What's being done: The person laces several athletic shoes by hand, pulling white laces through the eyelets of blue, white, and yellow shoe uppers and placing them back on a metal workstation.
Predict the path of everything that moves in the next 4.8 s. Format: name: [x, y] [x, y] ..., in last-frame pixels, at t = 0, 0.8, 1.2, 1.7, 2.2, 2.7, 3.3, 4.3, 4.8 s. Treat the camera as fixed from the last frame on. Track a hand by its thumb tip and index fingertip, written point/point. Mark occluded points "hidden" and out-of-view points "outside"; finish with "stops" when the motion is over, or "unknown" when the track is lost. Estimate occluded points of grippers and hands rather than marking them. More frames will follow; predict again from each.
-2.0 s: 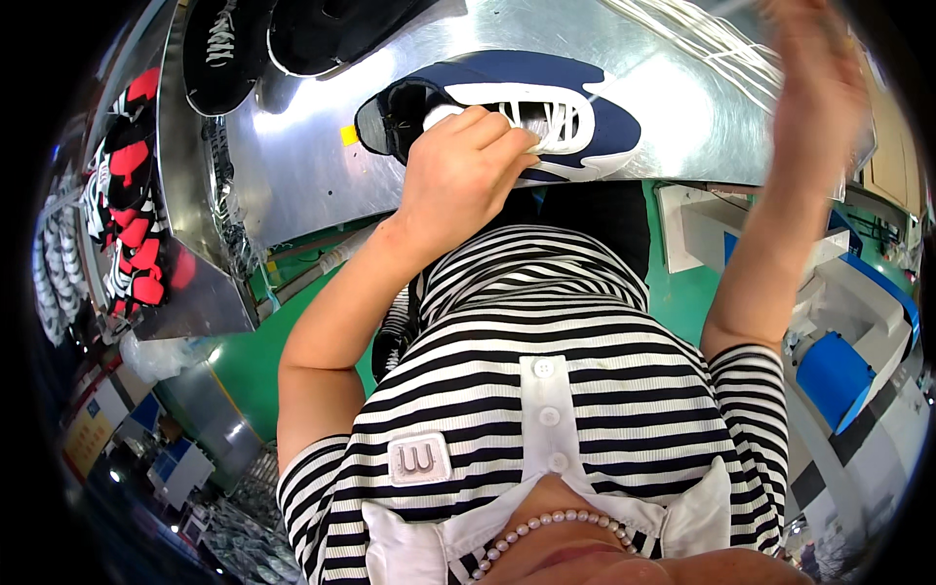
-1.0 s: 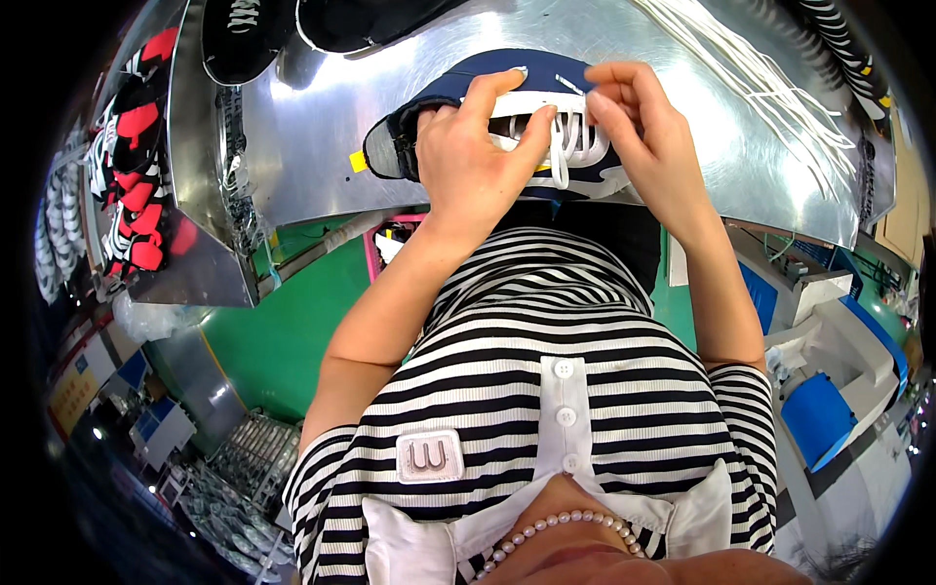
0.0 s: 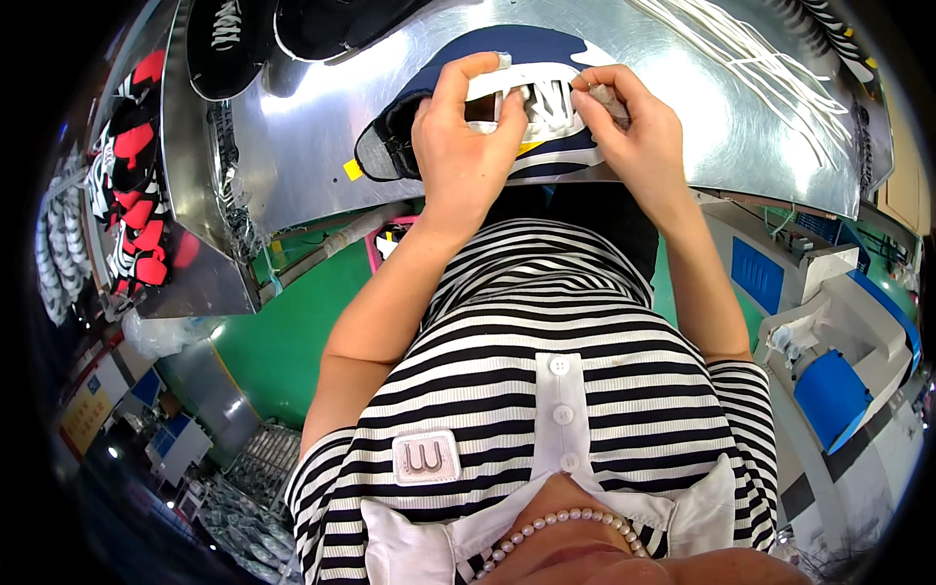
navy, white and yellow shoe upper: [505, 108] [505, 123] [525, 126] [519, 112] [508, 117] [512, 121] [500, 109] [500, 106] [515, 139]
white shoelace: [544, 107] [547, 116] [571, 129] [542, 123] [548, 109] [549, 120] [533, 96] [539, 106] [559, 151]
small lacing hook tool: [605, 101] [583, 113] [631, 153] [587, 238] [628, 122] [631, 144] [582, 124] [596, 90] [602, 75]
left hand: [520, 99]/[498, 65] [529, 108]/[513, 62] [537, 97]/[528, 65] [537, 84]/[528, 60] [517, 156]/[503, 111] [518, 141]/[502, 113] [535, 138]/[510, 113] [532, 158]/[535, 129] [523, 196]/[516, 167]
right hand: [576, 103]/[584, 90] [553, 125]/[557, 111] [584, 142]/[586, 96] [545, 204]/[539, 186] [600, 123]/[592, 103] [586, 143]/[583, 139] [544, 115]/[545, 112] [558, 142]/[566, 144] [589, 78]/[596, 66]

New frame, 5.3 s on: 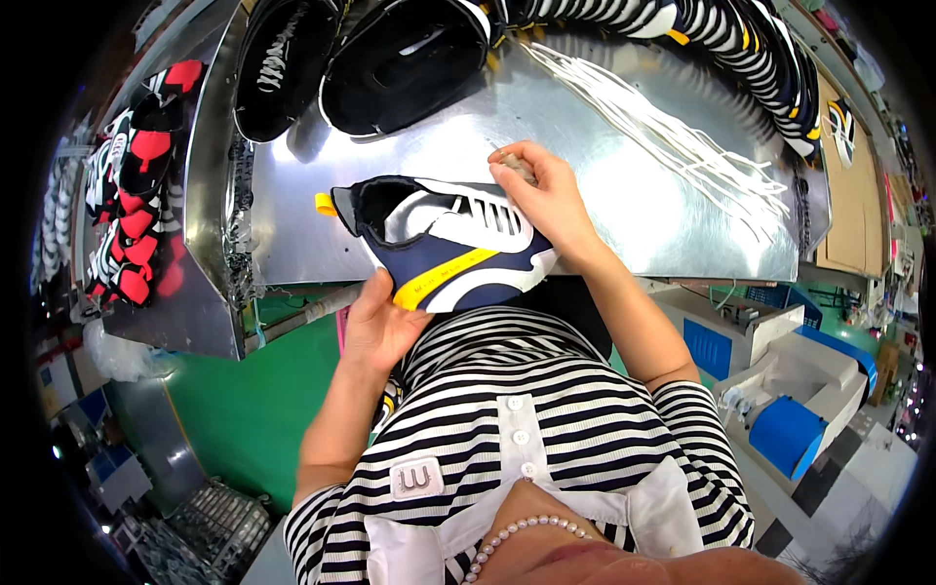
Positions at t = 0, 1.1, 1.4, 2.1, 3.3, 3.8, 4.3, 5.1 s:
navy, white and yellow shoe upper: [446, 241] [288, 68] [285, 67] [279, 75] stops
navy, white and yellow shoe upper: [404, 66] [404, 66] [404, 66] [460, 160] [482, 192] [496, 189] stops
white shoelace: [490, 216] [286, 65] [286, 61] [272, 69] stops
white shoelace: hidden hidden hidden [715, 225] [574, 270] [551, 246] [548, 253] [534, 239]
small lacing hook tool: [515, 168] [616, 90] [626, 93] [804, 237] [568, 204] [562, 186] [570, 199] [567, 213]
left hand: [381, 273]/[405, 240] [367, 16]/[351, 10] [361, 10]/[335, 16] [484, 227]/[483, 179] [475, 142]/[486, 170] [497, 149]/[529, 174] [538, 197]/[549, 185] [528, 204]/[533, 199]
right hand: [493, 175]/[494, 169] [605, 87]/[611, 86] [614, 86]/[620, 85] [776, 226]/[779, 216] [556, 195]/[551, 191] [536, 179]/[531, 180] [539, 194]/[534, 195] [559, 216]/[561, 211]

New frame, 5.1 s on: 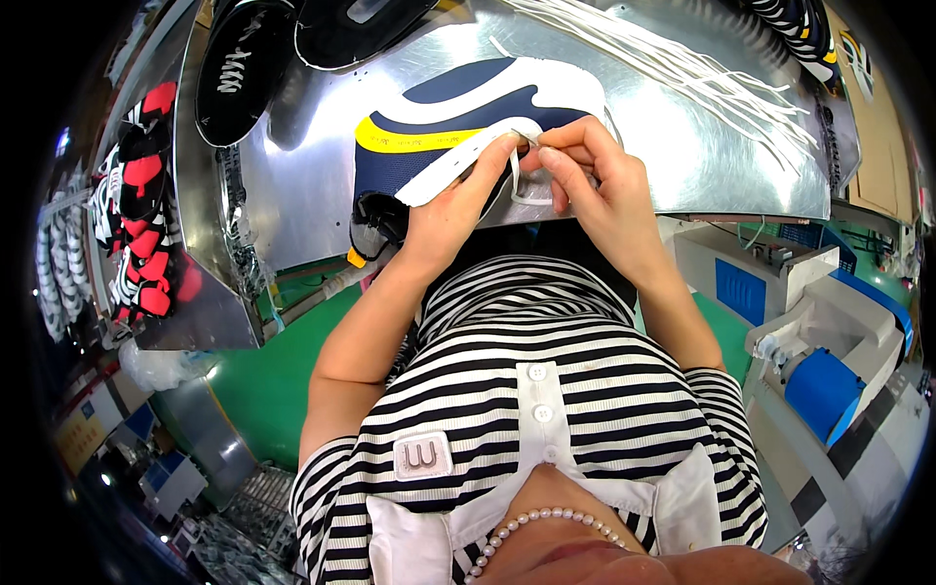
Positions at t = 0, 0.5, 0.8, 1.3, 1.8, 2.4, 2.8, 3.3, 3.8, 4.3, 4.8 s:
navy, white and yellow shoe upper: [471, 135] [456, 183] [452, 147] [466, 121] [430, 79] [472, 135] [459, 138] [466, 137] [472, 137] [470, 138] [463, 147]
white shoelace: [519, 183] [594, 96] [549, 206] [570, 179] [511, 112] [554, 196] [537, 167] [524, 135] [526, 127] [523, 125] [518, 107]
small lacing hook tool: [553, 149] [545, 146] [572, 152] [604, 66] [555, 135] [640, 208] [559, 103] [565, 160] [567, 160] [559, 157] hidden
left hand: [508, 145]/[515, 139] [514, 172]/[519, 142] [481, 159]/[494, 159] [489, 177]/[487, 144] [445, 140]/[435, 119] [487, 173]/[478, 143] [506, 155]/[490, 134] [516, 134]/[493, 133] [517, 145]/[502, 136] [511, 146]/[500, 134] [497, 161]/[506, 142]
right hand: [543, 153]/[547, 148] [538, 153]/[549, 140] [568, 163]/[578, 142] [555, 75]/[575, 59] [520, 150]/[525, 149] [603, 214]/[599, 209] [519, 108]/[518, 97] [549, 146]/[554, 136] [546, 157]/[550, 154] [545, 154]/[552, 150] [519, 153]/[535, 128]

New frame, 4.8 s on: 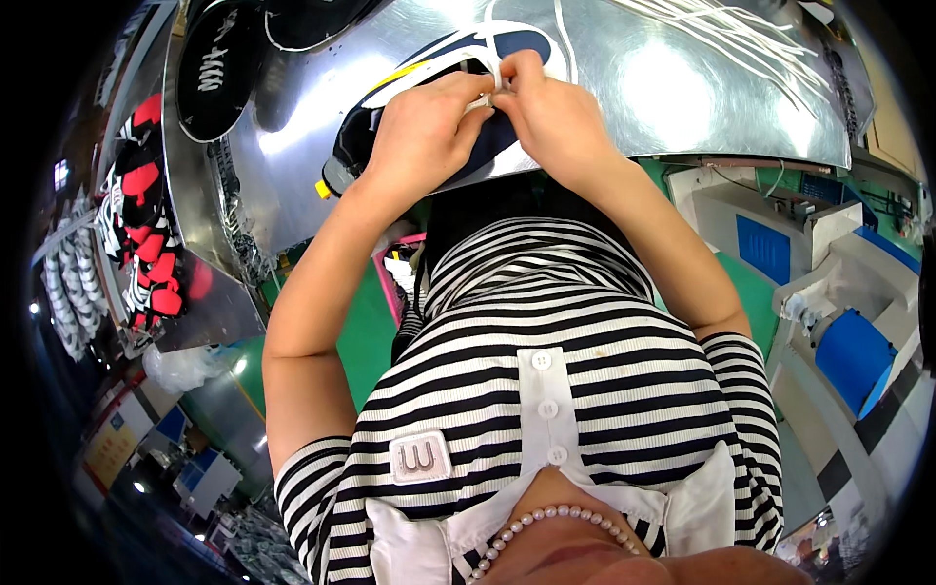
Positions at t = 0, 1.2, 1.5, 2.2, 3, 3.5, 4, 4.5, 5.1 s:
navy, white and yellow shoe upper: [446, 105] [431, 89] [441, 90] [452, 106] [509, 80] [481, 80] [477, 95] [482, 91] [474, 91]
white shoelace: [494, 56] [500, 151] [501, 151] [512, 143] [513, 106] [538, 80] [535, 102] [541, 111] [556, 115]
small lacing hook tool: hidden [580, 48] [587, 61] [590, 73] [646, 69] [581, 64] [563, 68] [586, 88] [582, 63]
left hand: [479, 112]/[487, 92] [464, 99]/[465, 113] [486, 113]/[486, 120] [481, 92]/[483, 96] [433, 94]/[428, 86] [506, 42]/[505, 31] [514, 58]/[509, 76] [518, 78]/[503, 78] [502, 81]/[504, 108]
right hand: [502, 102]/[517, 75] [519, 71]/[566, 55] [526, 76]/[575, 70] [538, 82]/[574, 84] [609, 63]/[632, 64] [538, 72]/[537, 71] [527, 80]/[546, 39] [556, 83]/[564, 76] [563, 57]/[564, 52]

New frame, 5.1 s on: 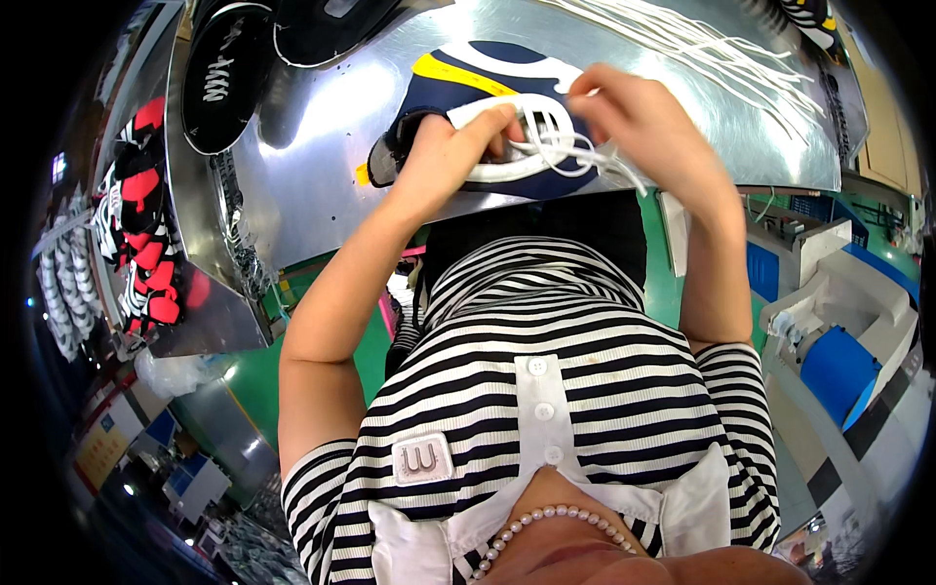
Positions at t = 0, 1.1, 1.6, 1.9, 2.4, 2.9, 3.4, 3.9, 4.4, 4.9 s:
navy, white and yellow shoe upper: [486, 121] [501, 136] [520, 146] [521, 146] [510, 142] [516, 140] [524, 142] [516, 154] [526, 157] [505, 166]
white shoelace: [563, 149] [561, 153] [546, 121] [555, 146] [590, 144] [560, 134] [563, 144] [544, 177] [610, 151] [550, 168]
small lacing hook tool: [592, 99] hidden hidden [563, 63] [606, 108] [575, 181] [566, 166] [556, 167] [769, 76] [559, 120]
left hand: [513, 113]/[514, 139] [529, 118]/[517, 115] [401, 173]/[409, 143] [480, 182]/[475, 165] [531, 169]/[504, 153] [542, 172]/[524, 143] [547, 189]/[548, 155] [534, 210]/[535, 197] [540, 212]/[536, 182] [541, 160]/[517, 115]
right hand: [574, 93]/[575, 86] [545, 68]/[547, 62] [561, 70]/[565, 65] [566, 67]/[569, 59] [591, 105]/[589, 85] [578, 185]/[585, 167] [562, 178]/[574, 163] [554, 178]/[548, 160] [688, 68]/[690, 43] [537, 134]/[531, 109]

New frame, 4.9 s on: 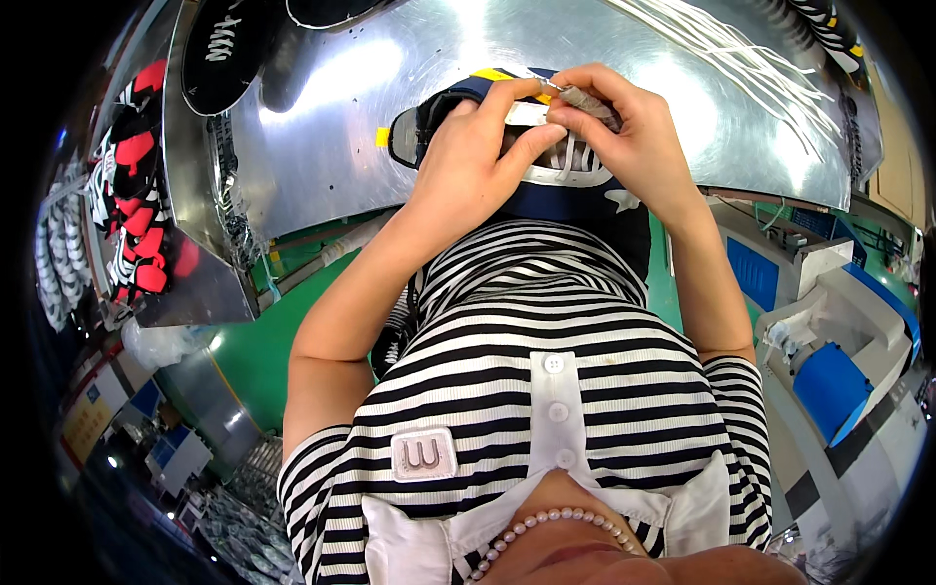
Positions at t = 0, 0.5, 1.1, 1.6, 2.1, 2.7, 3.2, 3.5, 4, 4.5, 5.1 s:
navy, white and yellow shoe upper: [519, 143] [520, 147] [513, 119] [532, 135] [525, 122] [523, 130] [513, 64] [498, 46] [517, 61] [515, 94] [515, 105]
white shoelace: [567, 149] [573, 153] [563, 162] [578, 142] [566, 121] [567, 133] [562, 120] [551, 109] [582, 100] [595, 102] [589, 100]
small lacing hook tool: [582, 101] [615, 126] [639, 125] [658, 125] [625, 103] [627, 148] [592, 282] [615, 252] [614, 127] [641, 117] [645, 85]
left hand: [559, 141]/[536, 92] [545, 131]/[527, 93] [547, 153]/[564, 101] [526, 121]/[533, 84] [529, 98]/[507, 46] [552, 180]/[543, 133] [537, 95]/[522, 73] [527, 73]/[511, 51] [557, 120]/[556, 102] [551, 124]/[546, 96] [557, 147]/[549, 115]
right hand: [557, 112]/[553, 86] [588, 130]/[596, 109] [566, 133]/[575, 98] [637, 130]/[642, 114] [615, 109]/[624, 94] [617, 146]/[631, 135] [570, 293]/[567, 266] [584, 281]/[576, 247] [572, 130]/[570, 129] [605, 118]/[602, 112] [609, 76]/[611, 64]

